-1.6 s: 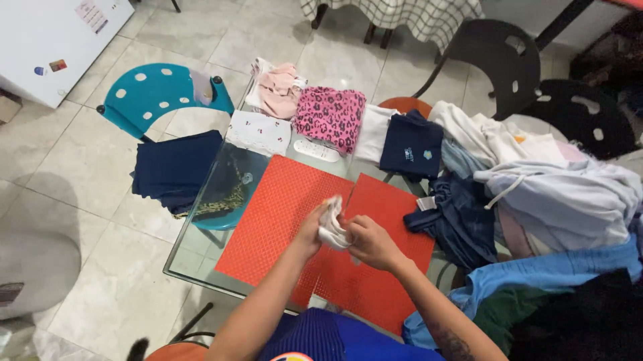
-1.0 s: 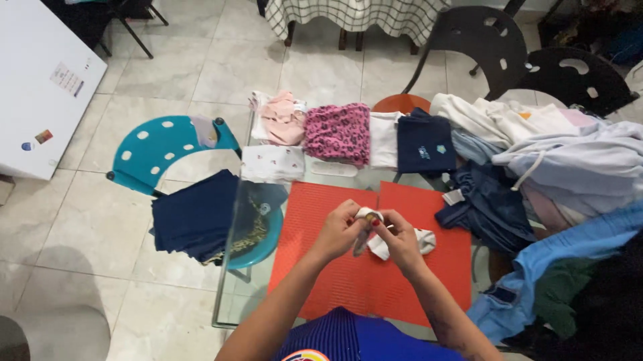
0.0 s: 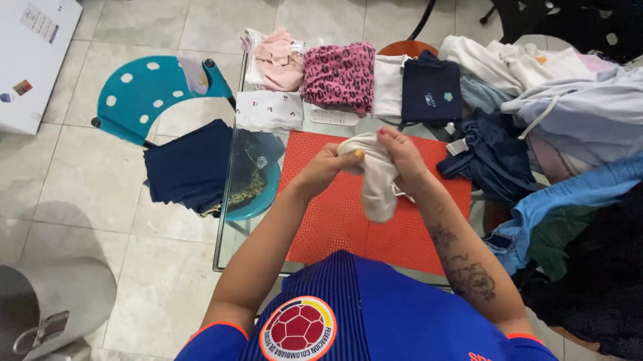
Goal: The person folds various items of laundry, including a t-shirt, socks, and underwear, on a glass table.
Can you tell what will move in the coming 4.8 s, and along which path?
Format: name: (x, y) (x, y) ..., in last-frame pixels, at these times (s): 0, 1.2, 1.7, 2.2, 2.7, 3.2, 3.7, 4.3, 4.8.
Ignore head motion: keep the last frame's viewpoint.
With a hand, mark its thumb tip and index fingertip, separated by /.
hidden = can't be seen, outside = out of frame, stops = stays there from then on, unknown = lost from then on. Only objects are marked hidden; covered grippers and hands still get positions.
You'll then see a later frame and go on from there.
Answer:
white ankle sock: (375, 175) (353, 173) (393, 183) (374, 192) (383, 194) (347, 142) (365, 182) (367, 177) (361, 185)
left hand: (363, 161)/(369, 165) (352, 161)/(346, 162) (384, 204)/(383, 190) (358, 175)/(361, 175) (373, 178)/(376, 176) (313, 130)/(322, 134) (366, 160)/(368, 165) (330, 149)/(332, 160) (324, 171)/(322, 180)
right hand: (380, 131)/(371, 138) (353, 191)/(361, 187) (390, 176)/(393, 172) (370, 189)/(375, 181) (377, 184)/(382, 180) (435, 166)/(438, 171) (360, 202)/(361, 183) (409, 174)/(397, 173) (396, 182)/(383, 182)

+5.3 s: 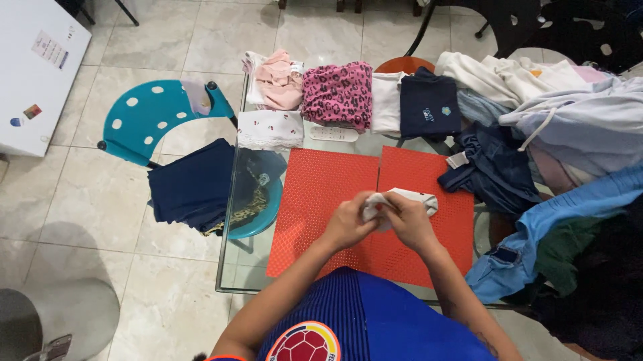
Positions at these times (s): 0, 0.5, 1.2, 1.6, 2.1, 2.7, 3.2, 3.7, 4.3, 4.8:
white ankle sock: (376, 209) (389, 203) (379, 199) (376, 215) (379, 205) (368, 212) (349, 205) (372, 184) (384, 175) (384, 175)
white ankle sock: (418, 201) (418, 201) (418, 201) (418, 201) (418, 201) (418, 201) (406, 185) (415, 194) (401, 196) (372, 208)
left hand: (378, 221)/(375, 194) (378, 210)/(378, 192) (376, 210)/(367, 208) (373, 202)/(371, 207) (361, 228)/(365, 219) (341, 207)/(341, 208) (353, 234)/(353, 213) (379, 205)/(369, 190) (371, 178)/(374, 175) (370, 197)/(372, 197)
right hand: (382, 207)/(380, 198) (389, 203)/(384, 201) (390, 209)/(390, 186) (380, 217)/(385, 197) (404, 192)/(402, 190) (404, 232)/(411, 221) (417, 204)/(419, 196) (416, 172)/(412, 179) (413, 182)/(410, 179) (374, 208)/(380, 201)

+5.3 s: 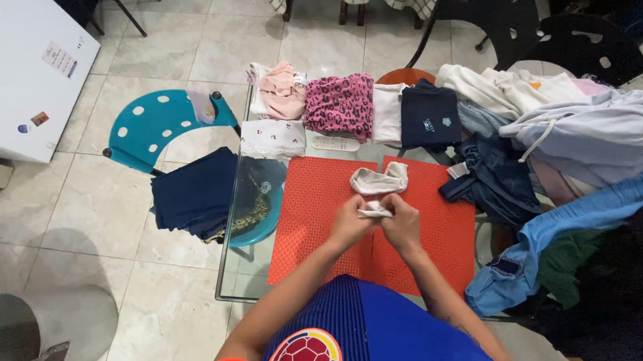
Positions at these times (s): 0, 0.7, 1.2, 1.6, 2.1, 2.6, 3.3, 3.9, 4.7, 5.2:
white ankle sock: (374, 211) (371, 213) (370, 208) (369, 214) (373, 224) (370, 219) (344, 205) (367, 221) (372, 207) (370, 205)
left hand: (375, 214)/(365, 212) (362, 213)/(360, 210) (368, 216)/(366, 208) (365, 213)/(357, 212) (369, 229)/(376, 219) (366, 213)/(373, 213) (341, 199)/(336, 194) (348, 209)/(348, 201) (328, 183)/(339, 185) (347, 189)/(352, 186)
right hand: (382, 213)/(381, 207) (382, 214)/(375, 202) (374, 216)/(382, 199) (380, 216)/(380, 205) (383, 217)/(379, 202) (381, 213)/(380, 205) (398, 207)/(397, 202) (375, 219)/(377, 222) (405, 211)/(403, 221) (398, 218)/(394, 226)

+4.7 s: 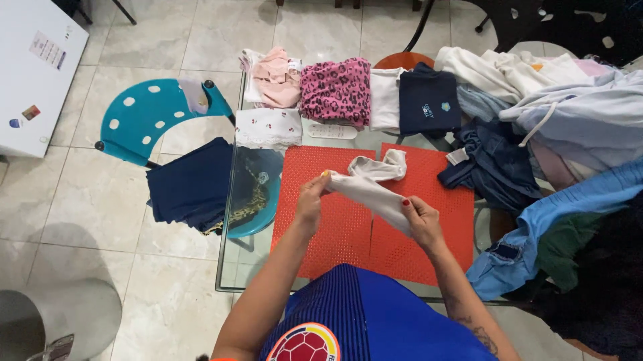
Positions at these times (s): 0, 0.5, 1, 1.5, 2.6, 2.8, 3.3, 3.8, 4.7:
white ankle sock: (379, 167) (379, 167) (379, 167) (385, 159) (358, 147) (355, 159) (359, 191) (360, 193) (355, 189)
white ankle sock: (370, 198) (368, 196) (342, 202) (280, 159) (268, 159) stops
left hand: (325, 175)/(337, 177) (344, 180)/(350, 177) (310, 188)/(309, 185) (254, 166)/(245, 167) (341, 171)/(337, 150) (348, 189)/(340, 163) (360, 196)/(356, 192) (357, 195)/(343, 194) (353, 190)/(345, 194)
right hand: (404, 201)/(401, 211) (397, 208)/(393, 216) (373, 206)/(375, 209) (340, 165)/(344, 160) (377, 135)/(371, 129) (373, 155)/(376, 141) (370, 191)/(372, 178) (372, 199)/(373, 194) (368, 191)/(367, 187)

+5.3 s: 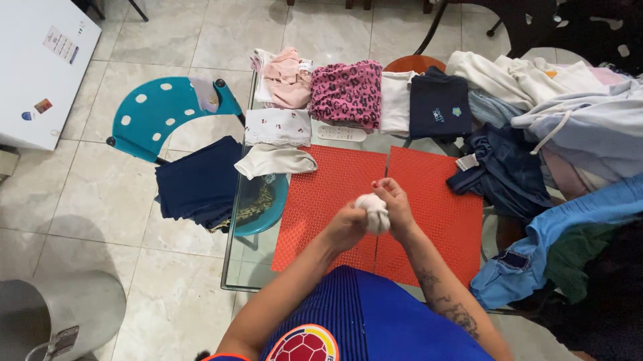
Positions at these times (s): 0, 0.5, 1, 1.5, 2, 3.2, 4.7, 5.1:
white ankle sock: (373, 213) (366, 199) (373, 184) (383, 200) (385, 205) (357, 179) (274, 165) (277, 164)
left hand: (368, 217)/(376, 212) (358, 188)/(369, 189) (322, 175)/(321, 178) (362, 201)/(365, 201) (365, 200)/(371, 197) (321, 161)/(324, 152) (284, 177)/(276, 161) (283, 177)/(277, 158)
right hand: (376, 186)/(378, 185) (379, 193)/(380, 189) (432, 176)/(428, 178) (411, 184)/(406, 184) (422, 185)/(408, 187) (399, 194)/(400, 192) (290, 182)/(285, 160) (306, 181)/(292, 162)

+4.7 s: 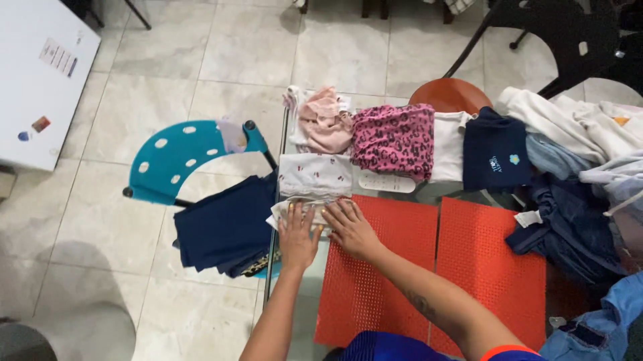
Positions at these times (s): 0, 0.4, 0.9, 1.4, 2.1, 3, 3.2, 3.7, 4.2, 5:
white ankle sock: (309, 215) (313, 213) (320, 207) stops
dark navy garment with white tag: (569, 227) (569, 227) (569, 227) (572, 210) (538, 255) (494, 306) (500, 286) (458, 277) (453, 291) (447, 310)
left hand: (321, 228)/(312, 209) (320, 227)/(312, 206) (395, 249)/(391, 226) (456, 267)/(451, 247) (543, 256)/(540, 246) (474, 268)/(487, 248) (447, 255)/(454, 234) (374, 259)/(370, 251) (456, 271)/(469, 276) (421, 310)/(418, 296)
right hand: (328, 235)/(323, 210) (345, 231)/(330, 211) (399, 253)/(397, 233) (585, 234)/(615, 211) (578, 303)/(578, 279) (531, 277)/(528, 256) (572, 254)/(572, 240) (533, 270)/(522, 265) (463, 279)/(466, 258) (463, 316)/(460, 290)

